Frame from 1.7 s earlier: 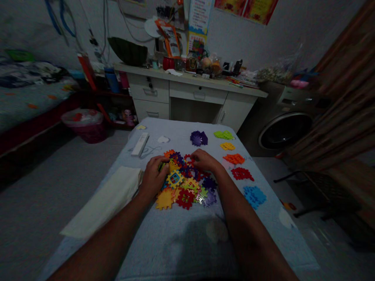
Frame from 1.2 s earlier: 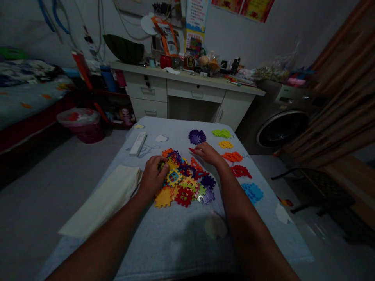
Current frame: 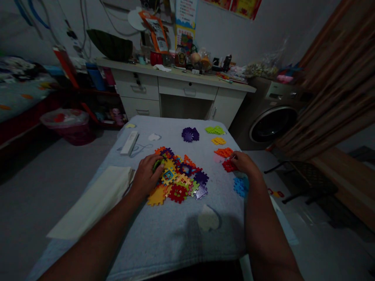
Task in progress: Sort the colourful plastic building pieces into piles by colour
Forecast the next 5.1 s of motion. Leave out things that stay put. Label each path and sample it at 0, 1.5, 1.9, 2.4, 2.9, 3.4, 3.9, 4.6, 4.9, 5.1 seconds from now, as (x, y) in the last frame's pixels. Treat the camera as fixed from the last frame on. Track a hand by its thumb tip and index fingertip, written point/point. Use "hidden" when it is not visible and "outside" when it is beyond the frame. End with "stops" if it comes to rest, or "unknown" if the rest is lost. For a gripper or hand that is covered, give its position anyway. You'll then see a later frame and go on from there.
orange triangular building piece: (188, 161) (195, 157) (203, 156) (224, 151) (227, 152) hidden hidden hidden hidden hidden
left hand: (163, 165)/(164, 159) (167, 168)/(167, 160) (166, 167)/(166, 160) (166, 167)/(166, 160) (167, 167)/(166, 160) (167, 167)/(166, 160) (166, 167)/(167, 161) (172, 172)/(173, 172) (160, 165)/(161, 169) (152, 160)/(151, 170)
right hand: (233, 161)/(230, 160) (201, 161)/(196, 159) (211, 154)/(206, 152) (232, 147)/(229, 147) unknown

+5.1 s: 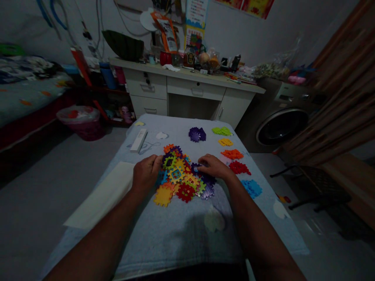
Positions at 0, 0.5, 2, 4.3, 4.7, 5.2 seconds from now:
purple square frame piece: (196, 169) (199, 158) (195, 135) hidden hidden hidden
left hand: (161, 158)/(160, 168) (158, 157)/(160, 160) (156, 157)/(159, 157) (148, 158)/(149, 161) (149, 158)/(148, 162) (145, 159)/(146, 161)
right hand: (198, 168)/(198, 165) (201, 156)/(202, 156) (199, 137)/(196, 134) unknown

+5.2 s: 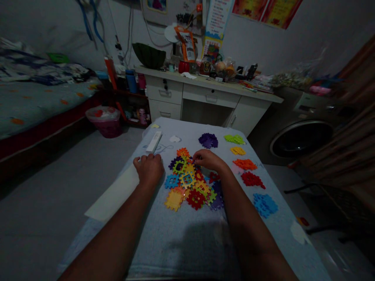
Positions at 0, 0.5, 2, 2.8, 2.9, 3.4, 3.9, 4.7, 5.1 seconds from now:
small purple building piece: (192, 162) (199, 159) (208, 140) hidden hidden hidden hidden hidden hidden
orange square building piece: (183, 153) (183, 153) (183, 153) (183, 153) (183, 153) (187, 152) (198, 150) (240, 162) (238, 163)
left hand: (158, 160)/(159, 162) (160, 162)/(158, 160) (161, 162)/(159, 158) (173, 161)/(173, 153) (177, 162)/(177, 155) (182, 167)/(181, 157) (179, 163)/(172, 156) (184, 167)/(182, 157) (184, 168)/(182, 157)
right hand: (196, 164)/(193, 164) (203, 157)/(204, 154) (213, 137)/(216, 135) (195, 156)/(192, 153) (192, 157)/(187, 154) (194, 155)/(189, 154) (202, 151)/(198, 150) (244, 158)/(241, 156) (244, 159)/(241, 156)

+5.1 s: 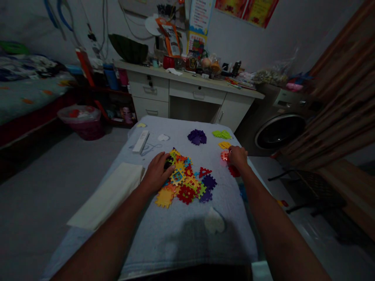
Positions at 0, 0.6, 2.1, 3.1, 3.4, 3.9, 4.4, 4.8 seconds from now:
red triangular building piece: (204, 172) (204, 171) (233, 161) (241, 171) hidden hidden hidden hidden
left hand: (173, 166)/(171, 155) (177, 191)/(175, 161) (178, 175)/(176, 160) (178, 175)/(175, 160) (178, 173)/(175, 160) (174, 169)/(173, 159) (174, 167)/(172, 158) (173, 166)/(172, 158)
right hand: (231, 153)/(229, 150) (207, 174)/(206, 168) (238, 162)/(234, 160) (253, 173)/(247, 170) (244, 165)/(239, 163) (211, 188)/(204, 174) (212, 181)/(210, 177) (213, 176)/(213, 173)

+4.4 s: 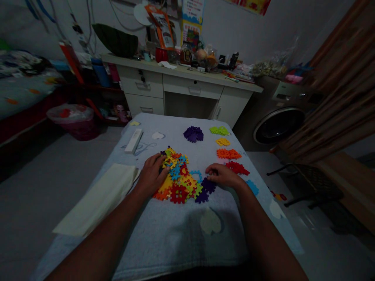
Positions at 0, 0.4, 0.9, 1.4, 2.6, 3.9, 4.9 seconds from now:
solid purple building piece: (209, 184) (208, 179) (202, 137) (197, 137) hidden hidden hidden
small orange building piece: hidden hidden hidden (176, 155) (178, 154) (218, 143) (227, 152)
right hand: (209, 180)/(206, 175) (210, 175)/(210, 172) (208, 140)/(210, 139) (205, 142)/(202, 139) (181, 156)/(178, 155) (224, 142)/(221, 141) unknown

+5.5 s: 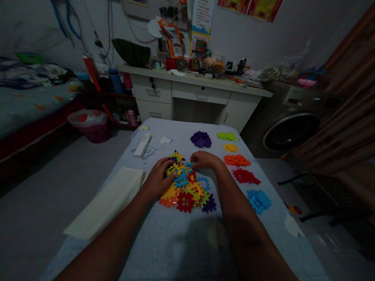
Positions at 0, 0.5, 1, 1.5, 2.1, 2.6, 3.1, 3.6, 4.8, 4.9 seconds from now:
blue square window piece: (189, 166) (191, 165) (213, 164) (253, 196) (254, 201) stops
yellow plastic building piece: hidden hidden hidden hidden hidden (196, 190) (195, 186) (194, 179) (231, 146) (231, 147)
right hand: (194, 168)/(192, 165) (196, 163)/(195, 161) (218, 160)/(216, 159) (252, 189)/(253, 191) (243, 185)/(241, 187) (206, 183)/(198, 179) (198, 188)/(196, 184) (197, 178)/(197, 174) (235, 144)/(235, 143) (239, 143)/(238, 143)

